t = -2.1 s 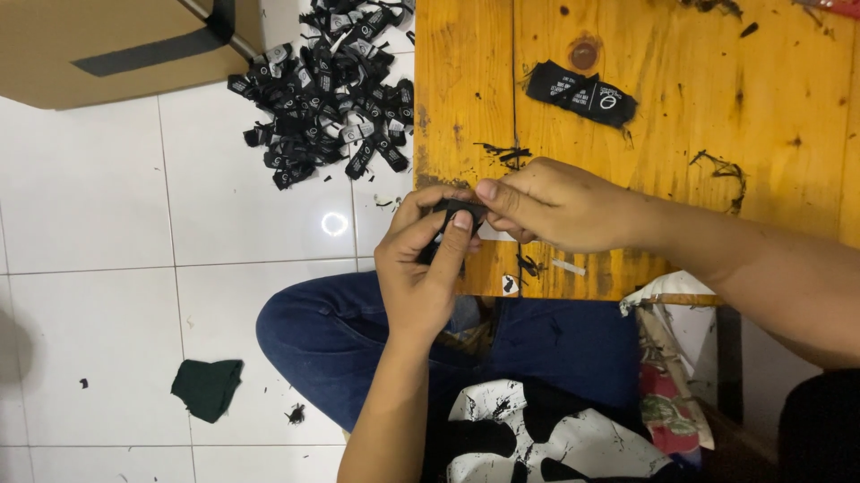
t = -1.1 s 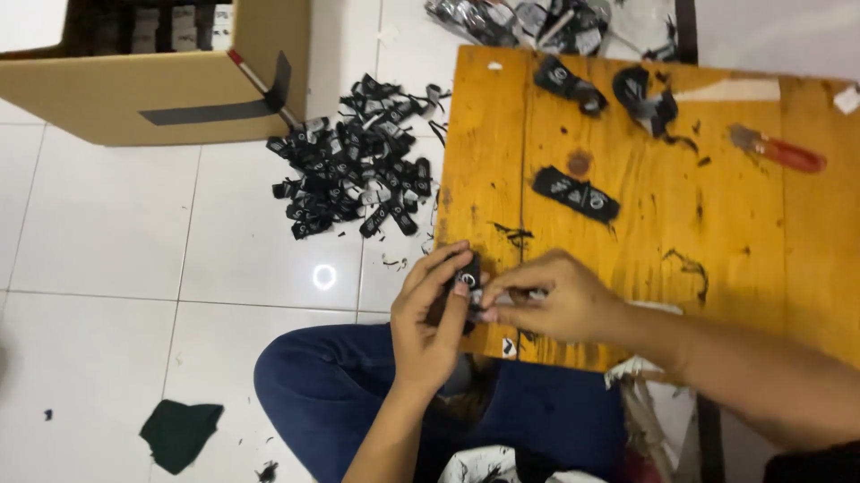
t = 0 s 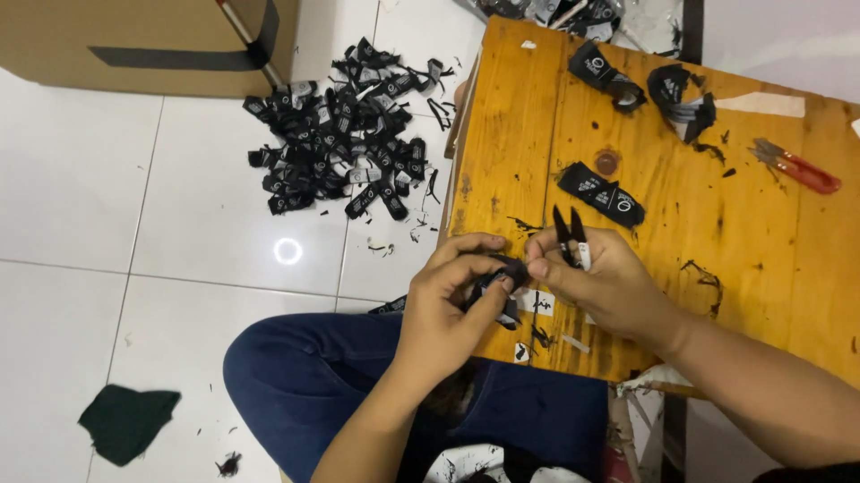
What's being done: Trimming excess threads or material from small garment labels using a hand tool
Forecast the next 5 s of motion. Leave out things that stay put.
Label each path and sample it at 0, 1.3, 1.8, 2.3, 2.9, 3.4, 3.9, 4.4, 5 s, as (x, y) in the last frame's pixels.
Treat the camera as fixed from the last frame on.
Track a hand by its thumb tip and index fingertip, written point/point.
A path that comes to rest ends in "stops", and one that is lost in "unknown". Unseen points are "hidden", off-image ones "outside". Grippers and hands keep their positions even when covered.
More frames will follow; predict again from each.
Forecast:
bunch of black garment labels: (497, 286) (471, 264) (460, 257) (448, 256) (445, 258) (445, 258) (445, 258) (446, 259) (453, 260)
black thread snips: (574, 244) (533, 218) (503, 237) (481, 243) stops
left hand: (508, 284)/(508, 274) (490, 259)/(494, 253) (465, 249)/(475, 245) (458, 248)/(466, 238) (456, 250)/(463, 238) (457, 251)/(464, 239) (458, 249)/(464, 241) (459, 250)/(466, 242) (465, 254)/(475, 245)
right hand: (529, 267)/(526, 260) (488, 246)/(488, 250) (502, 227)/(511, 275) (492, 237)/(515, 277) (490, 239)/(515, 279) stops

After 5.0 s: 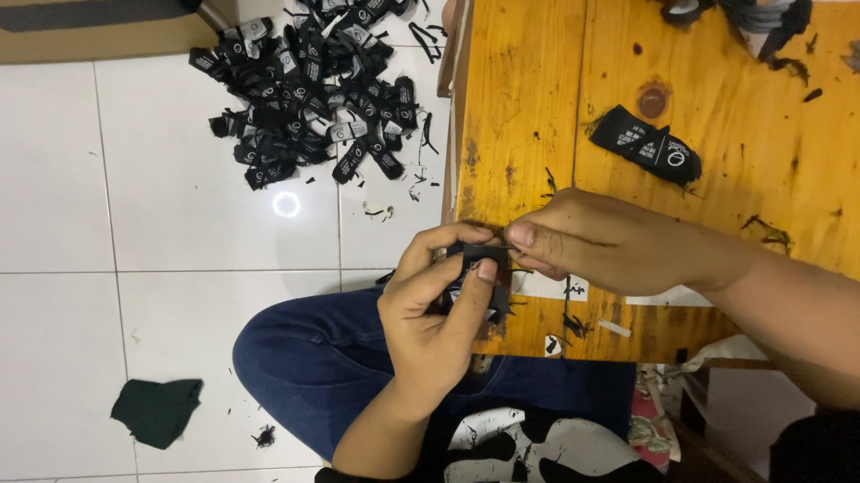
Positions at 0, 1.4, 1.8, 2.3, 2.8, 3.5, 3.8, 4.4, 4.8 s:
black thread snips: (505, 243) (506, 244) (505, 242) (556, 200) (555, 214) (556, 213) (516, 240) stops
left hand: (485, 264)/(498, 251) (495, 264)/(505, 249) (492, 262)/(504, 249) (497, 267)/(504, 242) (500, 266)/(518, 269) (508, 267)/(517, 281) (480, 263)/(496, 265) (483, 259)/(496, 259) (481, 257)/(494, 253)
right hand: (515, 238)/(556, 284) (514, 236)/(566, 276) (512, 232)/(561, 274) (509, 279)/(499, 224) (509, 263)/(505, 245) (515, 237)/(505, 240) (531, 213)/(527, 277) (522, 219)/(557, 288) (521, 220)/(563, 284)

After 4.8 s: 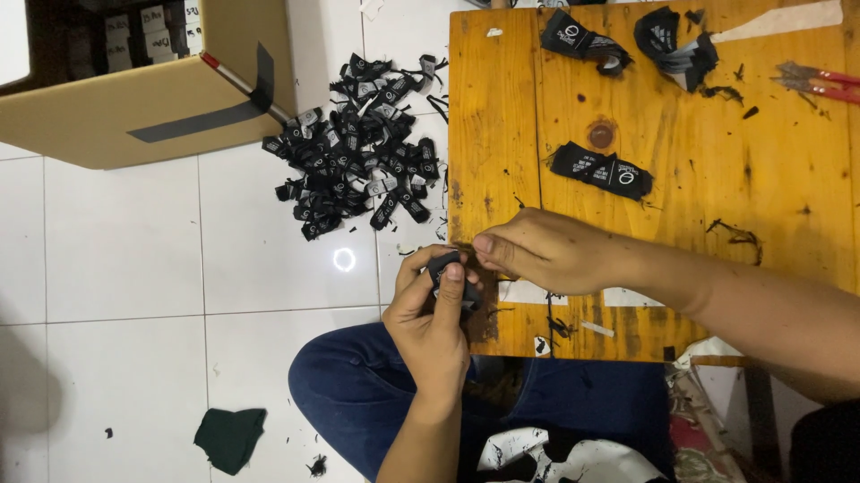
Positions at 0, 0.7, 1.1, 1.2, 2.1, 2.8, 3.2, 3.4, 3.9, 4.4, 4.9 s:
bunch of black garment labels: (446, 274) (467, 333) outside outside outside outside outside outside outside outside outside
black thread snips: (473, 251) (524, 274) outside outside (648, 453) (609, 473) (598, 474) (594, 475) (596, 454) (588, 463) (626, 409)
left hand: (451, 263)/(462, 259) (486, 320)/(490, 310) outside outside outside outside outside outside/(511, 482) outside outside outside
right hand: (473, 231)/(518, 280) (509, 279)/(485, 286) outside outside (581, 477)/(592, 465) (541, 480)/(552, 482) (532, 475)/(539, 475) (532, 482)/(537, 459) (538, 479)/(533, 471) outside (579, 430)/(576, 438)

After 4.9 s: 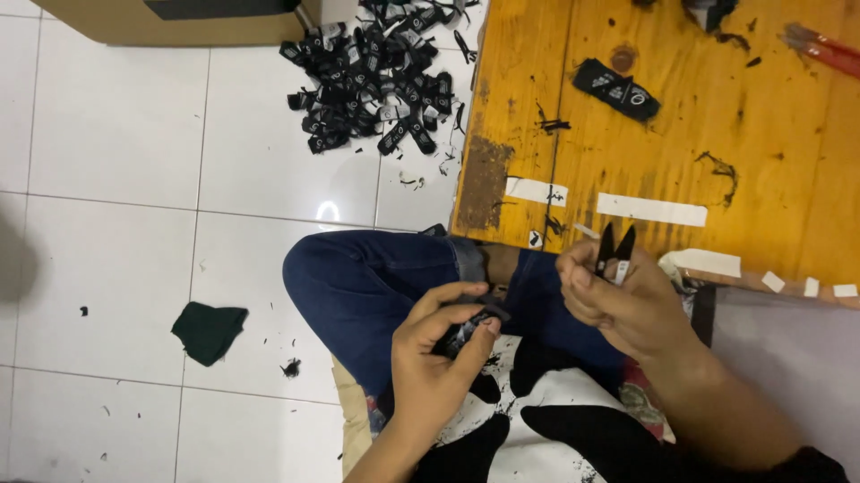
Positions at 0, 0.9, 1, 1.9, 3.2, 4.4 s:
bunch of black garment labels: (470, 329) (460, 329) (461, 330) (457, 316) (471, 300) (478, 301)
black thread snips: (614, 258) (507, 332) (504, 329) (503, 310) (550, 308) (549, 285)
left hand: (495, 323)/(489, 315) (475, 322)/(476, 309) (479, 323)/(480, 310) (476, 306)/(479, 295) (478, 302)/(460, 294) (492, 311)/(490, 297)
right hand: (571, 273)/(566, 285) (509, 319)/(525, 363) (509, 318)/(528, 361) (511, 302)/(523, 344) (492, 306)/(501, 298) (507, 300)/(502, 299)

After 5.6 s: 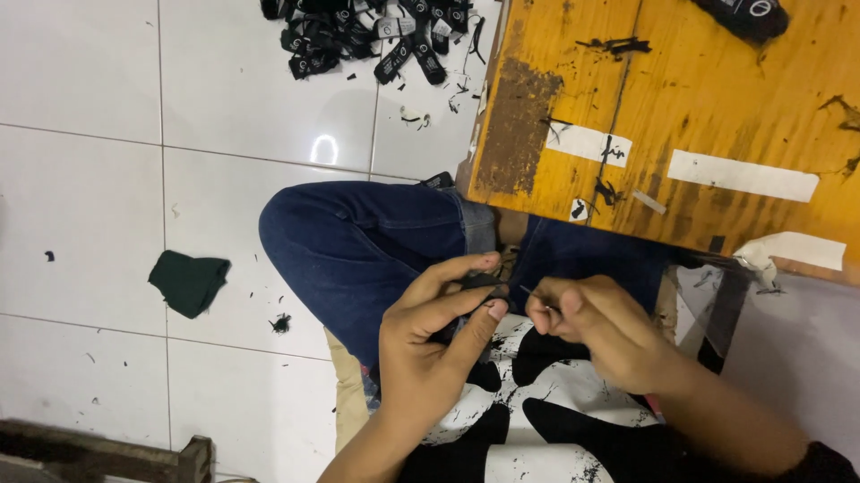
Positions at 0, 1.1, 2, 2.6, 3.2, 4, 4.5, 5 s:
bunch of black garment labels: (478, 295) (490, 300) (495, 302) (495, 309) (495, 304) (495, 317) (489, 317) (488, 315)
black thread snips: (544, 303) (532, 293) (582, 302) (586, 298) (582, 277) (609, 248) (527, 305) (521, 300)
left hand: (500, 304)/(507, 293) (504, 306)/(509, 289) (497, 311)/(463, 244) (512, 311)/(510, 296) (513, 314)/(509, 299) (511, 315)/(502, 304) (508, 313)/(505, 301) (506, 311)/(502, 309)
right hand: (568, 298)/(543, 339) (547, 289)/(551, 336) (511, 305)/(524, 288) (517, 304)/(529, 297) (527, 294)/(525, 292) (580, 276)/(568, 287) (546, 300)/(540, 337) (533, 297)/(545, 339)

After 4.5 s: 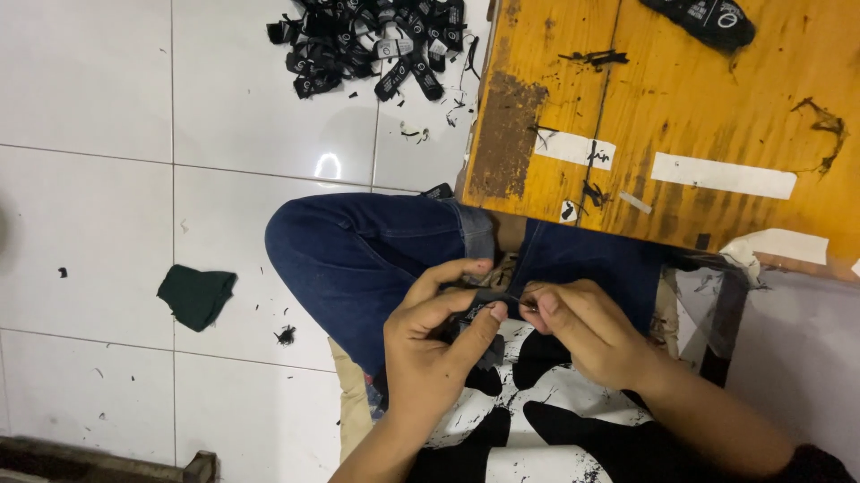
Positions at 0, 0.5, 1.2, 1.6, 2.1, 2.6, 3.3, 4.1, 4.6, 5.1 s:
black thread snips: (521, 302) (516, 297) (514, 298) (514, 299) (513, 300) (513, 302) (514, 303) (515, 303) (540, 284) (567, 322)
left hand: (502, 308)/(499, 296) (501, 307)/(497, 305) (502, 307)/(500, 303) (505, 309)/(501, 307) (509, 311)/(504, 312) (512, 312)/(510, 312) (512, 314)/(511, 314) (516, 314)/(514, 309) (509, 307)/(509, 288) (480, 298)/(497, 274)
right hand: (539, 297)/(535, 334) (527, 294)/(540, 336) (524, 293)/(545, 337) (523, 295)/(538, 337) (523, 295)/(542, 337) (521, 298)/(535, 342) (523, 297)/(542, 342) (520, 294)/(543, 342) (560, 274)/(549, 326) (502, 323)/(505, 317)

